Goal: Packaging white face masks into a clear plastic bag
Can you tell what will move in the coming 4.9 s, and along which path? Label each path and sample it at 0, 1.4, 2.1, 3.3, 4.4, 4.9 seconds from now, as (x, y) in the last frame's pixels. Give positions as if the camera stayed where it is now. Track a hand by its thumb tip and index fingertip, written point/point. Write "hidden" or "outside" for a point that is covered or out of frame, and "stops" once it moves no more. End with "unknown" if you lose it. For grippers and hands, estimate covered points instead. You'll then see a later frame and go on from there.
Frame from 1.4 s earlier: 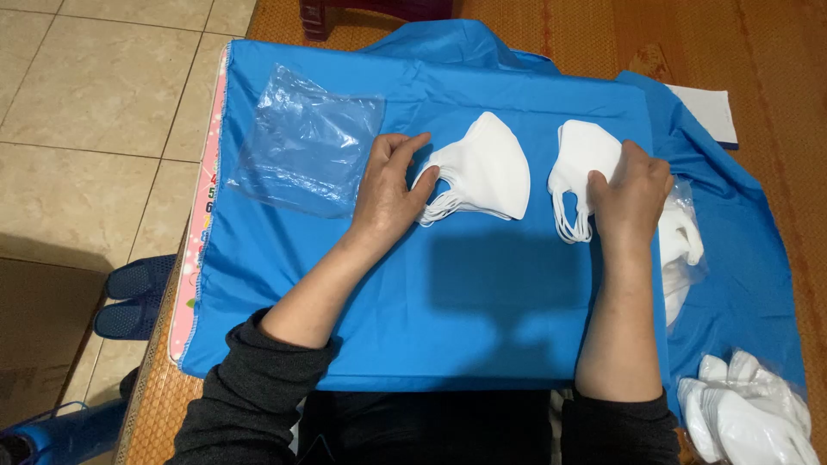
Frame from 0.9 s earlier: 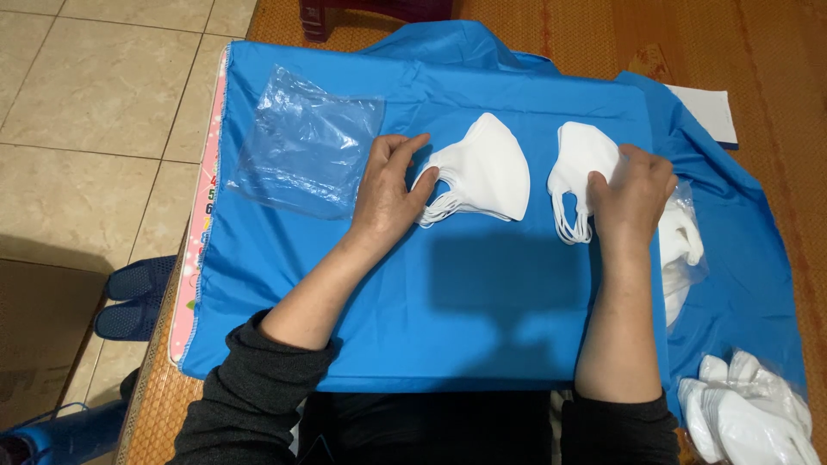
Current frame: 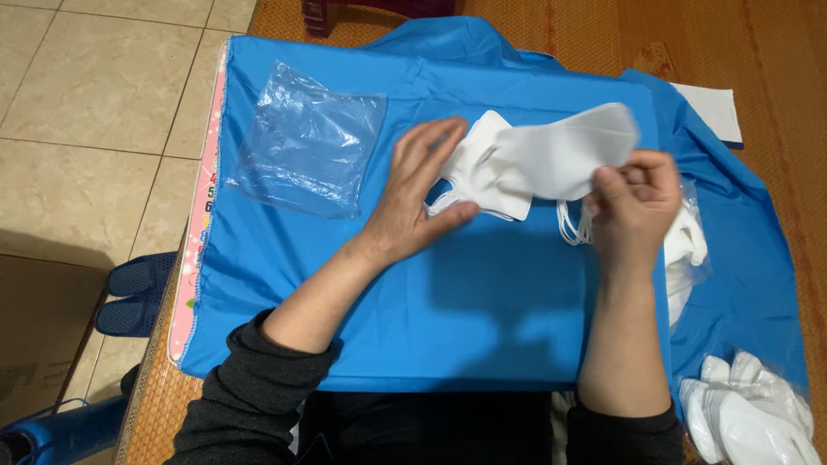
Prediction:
white face mask: (569, 152) (492, 164) (492, 164) (492, 164) hidden hidden
white face mask: hidden (588, 163) (594, 159) (578, 170) (494, 168) (491, 166)
left hand: (475, 208)/(462, 129) (442, 174)/(431, 133) (440, 171)/(433, 134) (483, 222)/(469, 137) (440, 185)/(441, 153) (429, 191)/(440, 154)
right hand: (598, 168)/(621, 166) (618, 160)/(639, 133) (601, 181)/(636, 141) (593, 172)/(599, 168) (530, 177)/(528, 159) (524, 175)/(520, 158)

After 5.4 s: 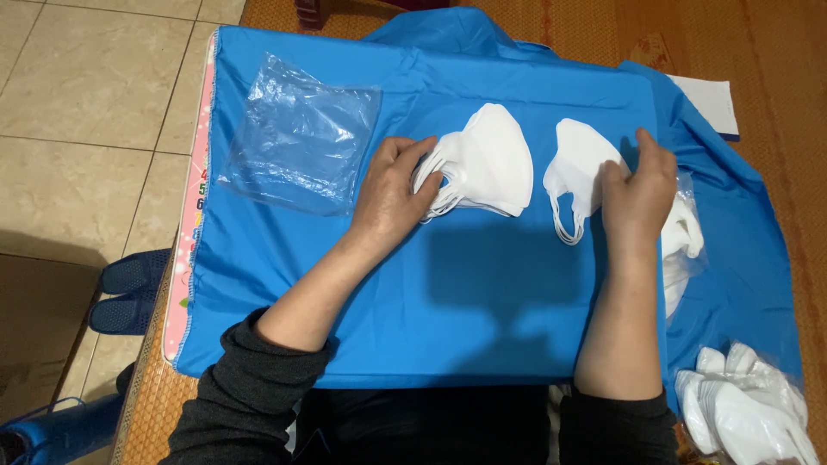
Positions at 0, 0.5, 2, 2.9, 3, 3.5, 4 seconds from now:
white face mask: (584, 158) (588, 154) (620, 138) (497, 156) (493, 157) stops
left hand: (435, 176)/(435, 139) (436, 174)/(434, 139) (457, 177)/(446, 130) (434, 164)/(440, 130) (434, 168)/(440, 136) (434, 175)/(432, 135) (440, 162)/(438, 127)
right hand: (615, 166)/(645, 132) (602, 174)/(632, 142) (661, 150)/(670, 144) (537, 155)/(527, 146) (531, 157)/(519, 149) (569, 148)/(573, 134) (591, 173)/(623, 150)

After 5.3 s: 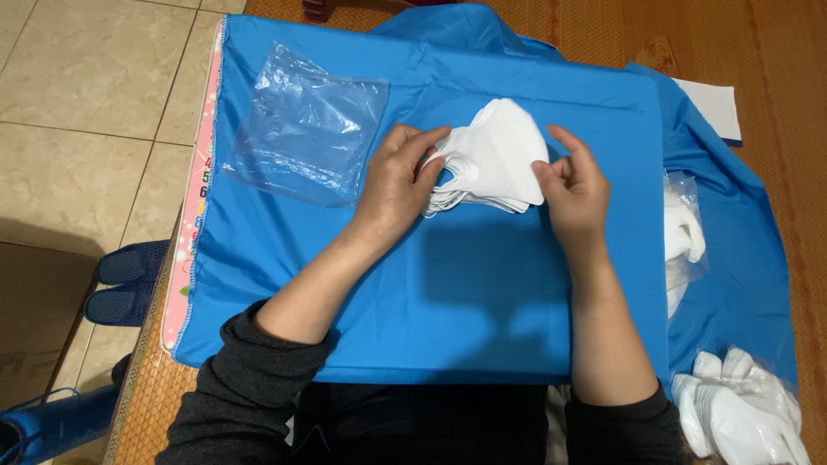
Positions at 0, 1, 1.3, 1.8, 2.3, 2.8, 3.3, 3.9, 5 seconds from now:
stack of white face masks: (488, 165) (485, 160) (487, 158) (501, 158) (493, 166) (497, 165) (491, 167) (489, 168) (458, 203)
clear plastic bag: (309, 127) (309, 127) (309, 127) (309, 127) (309, 127) (309, 127) (309, 127) (309, 127) (389, 133)
left hand: (440, 160)/(447, 127) (478, 159)/(441, 131) (474, 156)/(463, 127) (479, 185)/(488, 121) (491, 194)/(481, 131) (507, 191)/(488, 142) (505, 188)/(487, 144) (437, 212)/(435, 158) (359, 135)/(363, 120)
right hand: (541, 163)/(555, 130) (520, 159)/(528, 135) (520, 163)/(532, 134) (497, 182)/(522, 134) (489, 193)/(541, 123) (493, 191)/(549, 122) (479, 197)/(499, 136) (513, 178)/(531, 120) (488, 203)/(485, 155)

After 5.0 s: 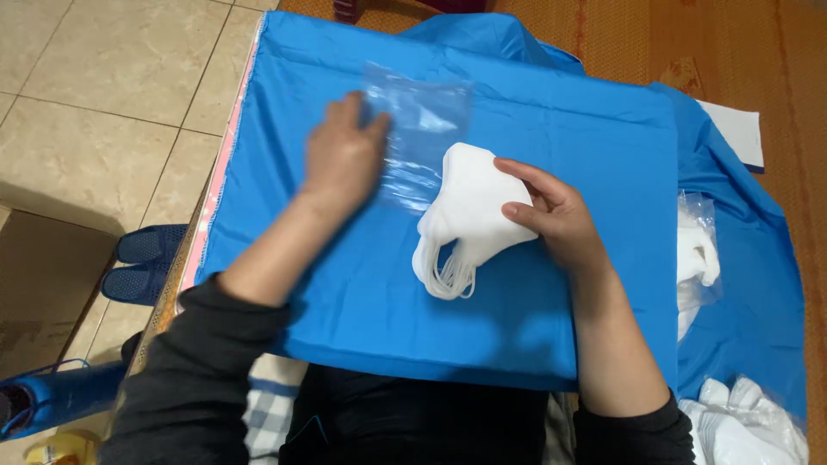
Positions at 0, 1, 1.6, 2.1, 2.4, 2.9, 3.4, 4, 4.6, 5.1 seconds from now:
stack of white face masks: (474, 207) (463, 211) (466, 202) (462, 196) (455, 190) (463, 172) (480, 141) (484, 112) (480, 105) (486, 112)
clear plastic bag: (412, 134) (480, 127) (475, 124) (475, 123) (470, 122) (485, 118) (486, 112) (480, 109) (476, 112) (478, 117)
left hand: (382, 134)/(387, 121) (453, 146)/(449, 135) (460, 151)/(447, 144) (461, 172)/(429, 133) (459, 162)/(425, 126) (438, 149)/(434, 131) (430, 154)/(427, 108) (432, 156)/(444, 107) (423, 160)/(437, 108) (467, 167)/(470, 148)
right hand: (504, 208)/(504, 161) (488, 204)/(485, 179) (497, 193)/(495, 173) (474, 229)/(485, 170) (482, 220)/(465, 165) (502, 173)/(479, 149) (496, 158)/(459, 124) (498, 151)/(458, 98) (495, 160)/(482, 120) (502, 183)/(497, 141)

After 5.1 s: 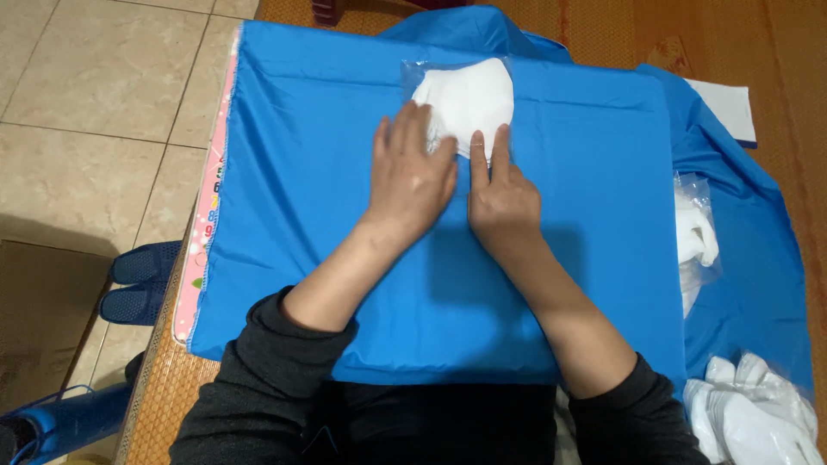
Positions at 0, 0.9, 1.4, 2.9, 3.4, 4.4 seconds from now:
stack of white face masks: (467, 105) (465, 106) (466, 107) (466, 111) (456, 134) (701, 288)
clear plastic bag: (459, 110) (458, 110) (459, 111) (461, 112) (452, 134) (701, 289)
left hand: (451, 162)/(452, 142) (455, 164)/(440, 158) (434, 172)/(437, 123) (439, 146)/(432, 122) (438, 161)/(434, 138) (484, 192)/(488, 170)
right hand: (488, 175)/(480, 134) (486, 177)/(488, 131) (461, 182)/(462, 138) (491, 151)/(494, 145) (486, 156)/(504, 135) (680, 302)/(701, 261)

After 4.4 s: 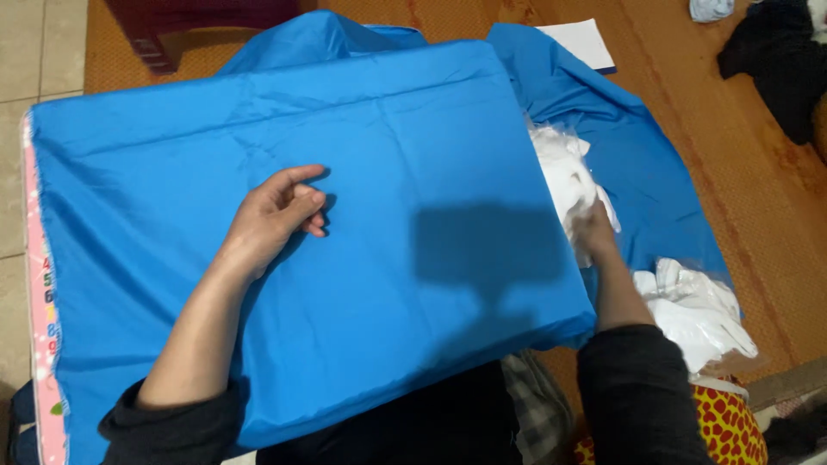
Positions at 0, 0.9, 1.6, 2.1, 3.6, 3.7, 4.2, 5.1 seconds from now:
stack of white face masks: (693, 331) (693, 331) (644, 317) (512, 199) (243, 221) (281, 194) (396, 124) (413, 120)
clear plastic bag: (698, 333) (698, 333) (648, 320) (498, 209) (84, 142) (98, 142) (100, 176) (60, 164)
left hand: (322, 196)/(325, 170) (305, 198)/(311, 173) (290, 193)/(294, 168) (302, 196)/(309, 169) (14, 136)/(40, 116) (29, 133)/(34, 118) (214, 172)/(124, 112) (208, 178)/(209, 146)
right hand: (575, 222)/(580, 178) (641, 303)/(687, 294) (642, 306)/(681, 301) (601, 196)/(603, 137) (284, 219)/(296, 143) (323, 191)/(329, 124) (442, 91)/(466, 58) (423, 115)/(451, 77)

